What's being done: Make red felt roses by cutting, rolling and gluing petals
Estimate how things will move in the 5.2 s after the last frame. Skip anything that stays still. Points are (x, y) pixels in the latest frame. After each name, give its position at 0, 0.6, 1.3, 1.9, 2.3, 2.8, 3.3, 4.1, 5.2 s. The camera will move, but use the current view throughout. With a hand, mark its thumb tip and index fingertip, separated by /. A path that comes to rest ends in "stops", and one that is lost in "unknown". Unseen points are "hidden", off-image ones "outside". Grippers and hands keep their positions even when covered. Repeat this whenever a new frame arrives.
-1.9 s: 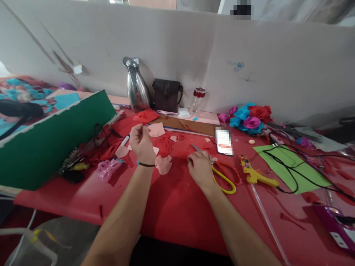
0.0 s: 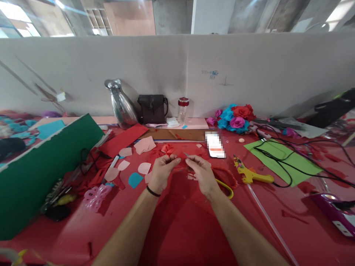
red felt rose on a thin stem: (167, 149) (168, 150) (168, 150) (166, 150) (160, 149) (167, 149) (170, 150) (182, 158) (195, 175)
red felt petal: (181, 158) (181, 159) (180, 158) (181, 159) (179, 158) (182, 160) (182, 159) (195, 170) (202, 189)
yellow hot glue gun: (247, 174) (247, 174) (247, 174) (247, 174) (247, 174) (247, 174) (247, 174) (247, 174) (240, 204)
left hand: (183, 159)/(178, 161) (183, 159)/(178, 160) (180, 158)/(172, 164) (181, 160)/(174, 158) (175, 154)/(166, 157) (183, 159)/(178, 161) (184, 160)/(181, 160) (198, 174)/(195, 168) (198, 193)/(198, 193)
right hand: (185, 159)/(185, 161) (185, 161)/(185, 162) (185, 163)/(186, 160) (186, 161)/(188, 158) (189, 165)/(187, 161) (186, 159)/(186, 160) (184, 161)/(186, 162) (192, 175)/(194, 174) (240, 216)/(235, 206)

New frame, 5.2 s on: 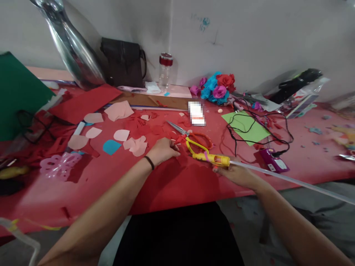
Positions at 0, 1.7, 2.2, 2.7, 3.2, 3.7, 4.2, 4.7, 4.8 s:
red felt rose on a thin stem: (176, 140) (175, 138) (159, 119) (165, 125) (159, 116) (157, 113) (166, 120) (169, 121) (168, 122)
red felt petal: (183, 151) (182, 153) (169, 131) hidden hidden hidden hidden hidden hidden
yellow hot glue gun: (214, 159) (208, 166) (223, 137) (228, 137) stops
left hand: (179, 155)/(178, 154) (176, 153)/(176, 152) (170, 132)/(170, 131) (167, 131)/(168, 126) (163, 120)/(162, 125) (163, 118)/(159, 125) (173, 127)/(168, 132) (176, 129)/(171, 132) (176, 129)/(170, 132)
right hand: (212, 167)/(209, 161) (207, 173)/(208, 169) (234, 140)/(224, 135) (167, 131)/(164, 134) (188, 115)/(186, 118) (189, 115)/(185, 117) (188, 114)/(185, 119) (186, 116)/(184, 121) (185, 116)/(183, 122)

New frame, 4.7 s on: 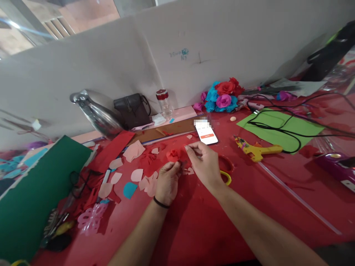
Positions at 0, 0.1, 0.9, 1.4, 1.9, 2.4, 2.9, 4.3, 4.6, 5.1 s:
left hand: (181, 163)/(179, 165) (181, 163)/(178, 165) (183, 163)/(178, 165) (184, 163)/(180, 163) (183, 162)/(180, 161) (180, 162)/(178, 162) (176, 162)/(175, 162) (174, 161)/(169, 161) (172, 160)/(167, 161) (172, 160)/(170, 159)
right hand: (187, 147)/(187, 151) (186, 148)/(187, 153) (184, 150)/(185, 154) (183, 150)/(183, 154) (185, 156)/(182, 154) (179, 159)/(182, 152) (173, 161)/(174, 158) (175, 162)/(174, 163) (174, 163)/(173, 164) (174, 164)/(171, 166)

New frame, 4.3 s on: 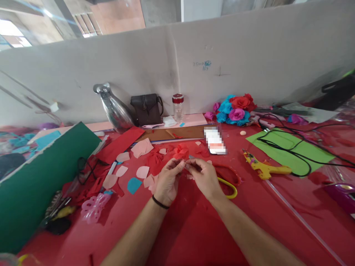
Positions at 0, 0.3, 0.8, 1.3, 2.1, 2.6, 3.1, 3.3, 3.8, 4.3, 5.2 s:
red felt rose on a thin stem: (180, 154) (180, 153) (179, 154) (179, 156) (183, 157) (184, 157) (183, 157) (183, 157) (188, 160) (187, 160) (185, 161)
left hand: (185, 163)/(179, 162) (184, 162)/(178, 162) (185, 162)/(181, 161) (183, 161)/(182, 160) (186, 163)/(186, 161) stops
right hand: (185, 165)/(183, 165) (185, 165)/(183, 166) (184, 166)/(181, 168) (187, 165)/(185, 166) (190, 164)/(189, 163) (190, 165)/(189, 164) (190, 165)/(188, 165) (191, 166)/(186, 165) (196, 159)/(194, 158) (199, 156)/(197, 162) (187, 168)/(185, 165)

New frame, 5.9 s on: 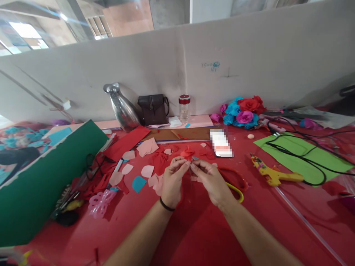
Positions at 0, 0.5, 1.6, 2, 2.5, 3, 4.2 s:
red felt rose on a thin stem: (187, 154) (187, 155) (188, 156) (190, 155) (187, 156) (184, 158) (186, 162)
yellow hot glue gun: (271, 174) (271, 174) (271, 174) (271, 174) (271, 174) (274, 176) (214, 181)
left hand: (190, 163)/(188, 162) (191, 164)/(189, 164) (189, 163)/(190, 168) (194, 166)/(193, 165) (189, 164)/(187, 166) (186, 164)/(186, 168) (191, 169)/(194, 172)
right hand: (190, 164)/(188, 169) (189, 165)/(191, 171) (193, 162)/(194, 171) (193, 161)/(195, 171) (265, 174)/(256, 168) (269, 176)/(266, 173) (210, 185)/(215, 187)

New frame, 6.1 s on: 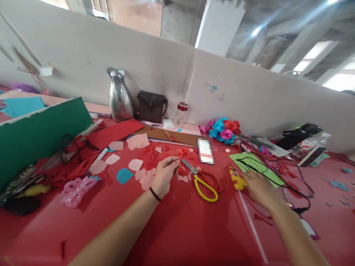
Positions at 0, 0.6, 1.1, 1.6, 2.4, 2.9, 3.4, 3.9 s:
red felt rose on a thin stem: (183, 154) (186, 156) stops
left hand: (181, 161)/(179, 162) (186, 164)/(185, 163) (187, 165)/(186, 164) (186, 166)/(186, 159) (185, 160)/(183, 160) (186, 161)/(185, 159) (187, 163)/(185, 160) (185, 161)/(185, 163)
right hand: (242, 179)/(233, 173) (187, 160)/(186, 162) (188, 160)/(187, 162) (188, 160)/(188, 162) (188, 161)/(187, 163) (186, 162)/(185, 160) (191, 162)/(188, 161) (194, 161)/(194, 164)

